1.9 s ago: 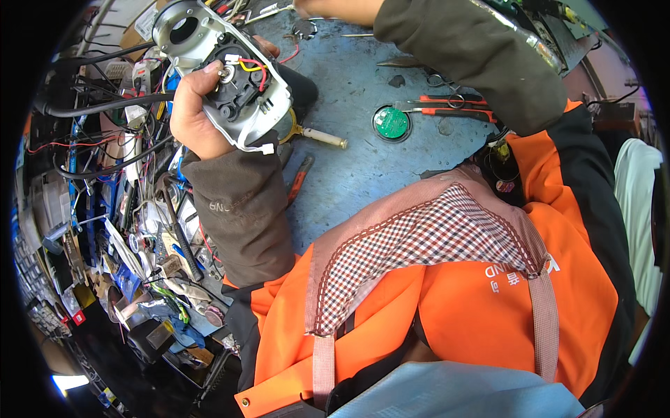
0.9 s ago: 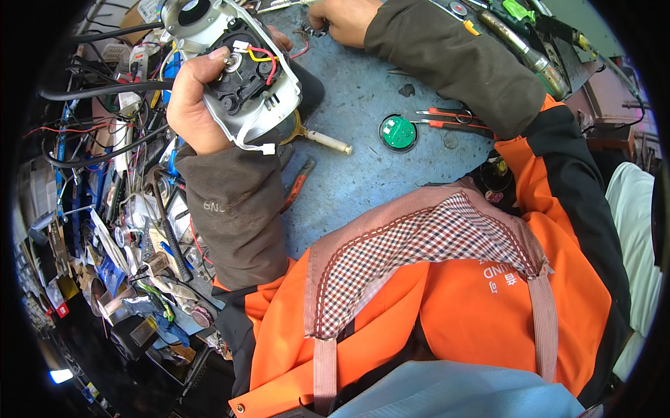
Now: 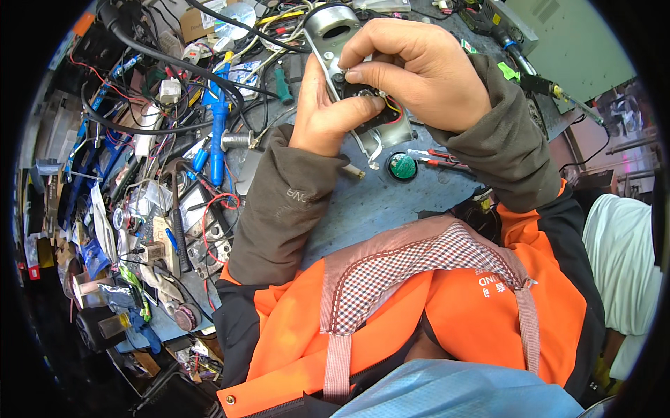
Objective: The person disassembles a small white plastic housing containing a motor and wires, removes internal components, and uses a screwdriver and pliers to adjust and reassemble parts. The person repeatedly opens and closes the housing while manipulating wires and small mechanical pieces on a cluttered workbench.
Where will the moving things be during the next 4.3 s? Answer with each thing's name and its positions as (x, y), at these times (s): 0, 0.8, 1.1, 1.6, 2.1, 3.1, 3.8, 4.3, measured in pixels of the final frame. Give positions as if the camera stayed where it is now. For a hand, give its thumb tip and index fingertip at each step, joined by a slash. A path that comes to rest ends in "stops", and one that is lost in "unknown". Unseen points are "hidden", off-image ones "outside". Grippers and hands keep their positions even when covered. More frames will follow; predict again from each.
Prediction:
white motor housing with black handle: (358, 89) (364, 97) (361, 94) (367, 108) (329, 86) (309, 82) (341, 80) (339, 61)
left hand: (375, 101)/(365, 48) (379, 103)/(366, 52) (379, 101)/(367, 50) (365, 95)/(369, 52) (330, 79)/(342, 55) (303, 69)/(320, 52) (331, 62)/(342, 47) (333, 65)/(347, 57)
right hand: (358, 72)/(349, 66) (359, 76)/(352, 65) (359, 76)/(348, 65) (338, 71)/(340, 58) (341, 11)/(333, 6) (367, 52)/(364, 46) (370, 108)/(360, 104) (369, 111)/(363, 104)

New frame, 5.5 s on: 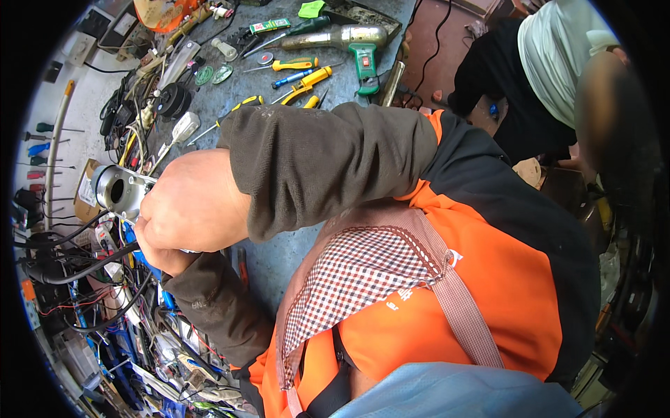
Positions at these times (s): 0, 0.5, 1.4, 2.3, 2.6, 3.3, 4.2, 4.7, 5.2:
white motor housing with black handle: (126, 194) (124, 189) (153, 211) (152, 215) (158, 204) (166, 192) (175, 184) (154, 187) (148, 209)
left hand: (148, 220)/(152, 200) (155, 217)/(154, 201) (127, 218)/(143, 190) (126, 222)/(145, 192) (133, 213)/(146, 186) (148, 194)/(142, 178) (156, 188)/(149, 177) (129, 190)/(135, 175) (118, 208)/(110, 223)
right hand: (182, 239)/(175, 231) (183, 233)/(176, 235) (198, 111)/(194, 107) (198, 154)/(199, 152) (154, 153)/(152, 154) (175, 192)/(171, 186) (196, 177)/(188, 171) (139, 151)/(141, 151) (148, 197)/(145, 192)

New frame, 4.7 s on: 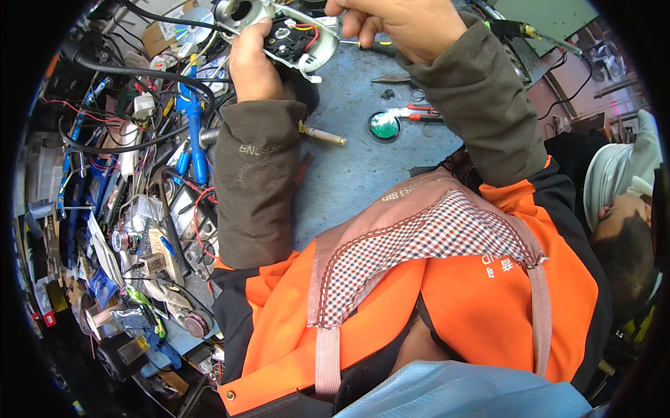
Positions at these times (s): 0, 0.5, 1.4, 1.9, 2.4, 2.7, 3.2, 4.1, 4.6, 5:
white motor housing with black handle: (285, 40) (271, 49) (293, 42) (294, 33) (297, 33) (303, 28) (296, 30) (301, 33) (291, 33) (285, 26)
black and yellow screwdriver: (379, 43) (379, 43) (379, 43) (379, 43) (379, 43) (379, 43) (380, 26) hidden hidden (408, 118)
left hand: (262, 22)/(273, 17) (244, 23)/(207, 38) (305, 47)/(295, 19) (287, 39)/outside (288, 51)/(278, 10) (326, 46)/(291, 21) (331, 50)/(284, 24) (298, 41)/(284, 27) (276, 35)/(265, 27) (308, 51)/(264, 21)
right hand: outside (294, 35)/(286, 32) (317, 34)/(310, 27) (367, 56)/(360, 53) (354, 19)/(345, 6) outside (392, 35)/(391, 23) unknown

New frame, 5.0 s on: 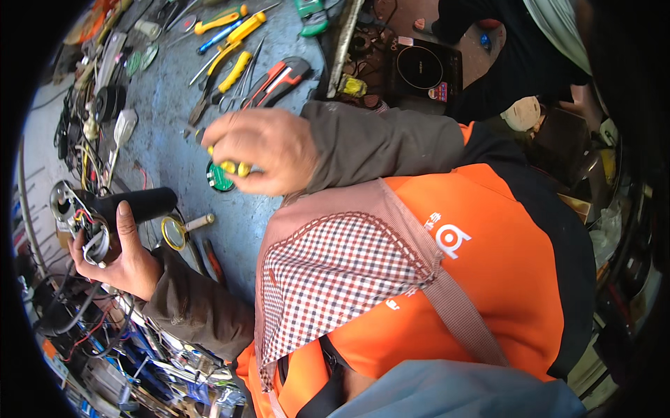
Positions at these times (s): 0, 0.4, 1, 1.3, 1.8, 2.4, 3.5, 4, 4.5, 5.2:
white motor housing with black handle: (92, 214) (94, 221) (94, 218) (98, 219) (98, 233) (102, 231) (103, 231) (105, 230) (94, 228) (99, 233)
black and yellow screwdriver: (222, 159) (202, 128) (201, 128) (223, 158) (67, 112) (80, 242) (81, 230) (157, 75) (203, 95) (203, 95)
left hand: (118, 205)/(83, 228) (111, 211)/(85, 242) (109, 215)/(82, 235) (97, 244)/(82, 235) (96, 260)/(94, 240) (101, 250)/(95, 241) (100, 248)/(92, 239) (101, 258)/(96, 250) (90, 262)/(85, 254) (90, 271)/(83, 263)

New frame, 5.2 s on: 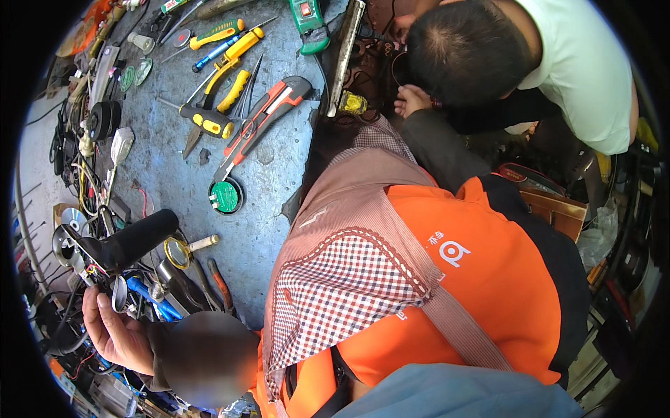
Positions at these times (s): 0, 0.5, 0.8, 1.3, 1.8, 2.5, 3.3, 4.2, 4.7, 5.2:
white motor housing with black handle: (102, 258) (98, 255) (96, 251) (102, 252) (103, 268) (96, 271) (101, 276) (106, 259) (111, 260) (113, 259)
small gray piece: hidden (426, 47) (432, 37) (340, 7) (168, 90) (136, 184) stops
left hand: (95, 297)/(88, 289) (92, 300)/(85, 290) (93, 296)/(86, 286) (104, 291)/(96, 280) (107, 292)/(100, 283) (95, 290)/(95, 283) (209, 230)/(205, 228) (82, 244)/(77, 233) (81, 241)/(76, 241) (81, 237)/(78, 242)
right hand: (400, 87)/(402, 88) (410, 57)/(429, 46) (426, 44)/(429, 36) (360, 16)/(328, 2) (167, 76)/(171, 85) (94, 160)/(95, 151) (101, 254)/(98, 251) stops

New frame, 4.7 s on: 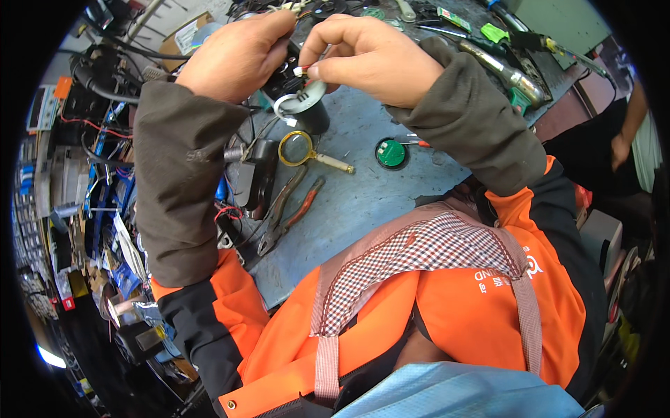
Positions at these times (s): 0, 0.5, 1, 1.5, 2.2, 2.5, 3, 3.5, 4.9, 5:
white motor housing with black handle: (293, 82) (291, 84) (284, 74) (288, 72) (303, 72) (304, 71) (288, 71) (294, 67) stops
left hand: (287, 41)/(281, 36) (281, 40)/(269, 39) (213, 92)/(210, 88) (345, 177)/(337, 168) (302, 79)/(298, 57) (305, 80)/(294, 65) (292, 82)/(270, 31) (302, 82)/(290, 48) (308, 78)/(293, 35) (307, 80)/(292, 35)
right hand: (311, 72)/(302, 70) (312, 71)/(299, 68) (307, 77)/(300, 73) (318, 67)/(310, 62) (324, 66)/(314, 60) (321, 66)/(315, 61) (320, 70)/(320, 63) (325, 66)/(321, 59) (328, 62)/(326, 63) (326, 64)/(324, 66)

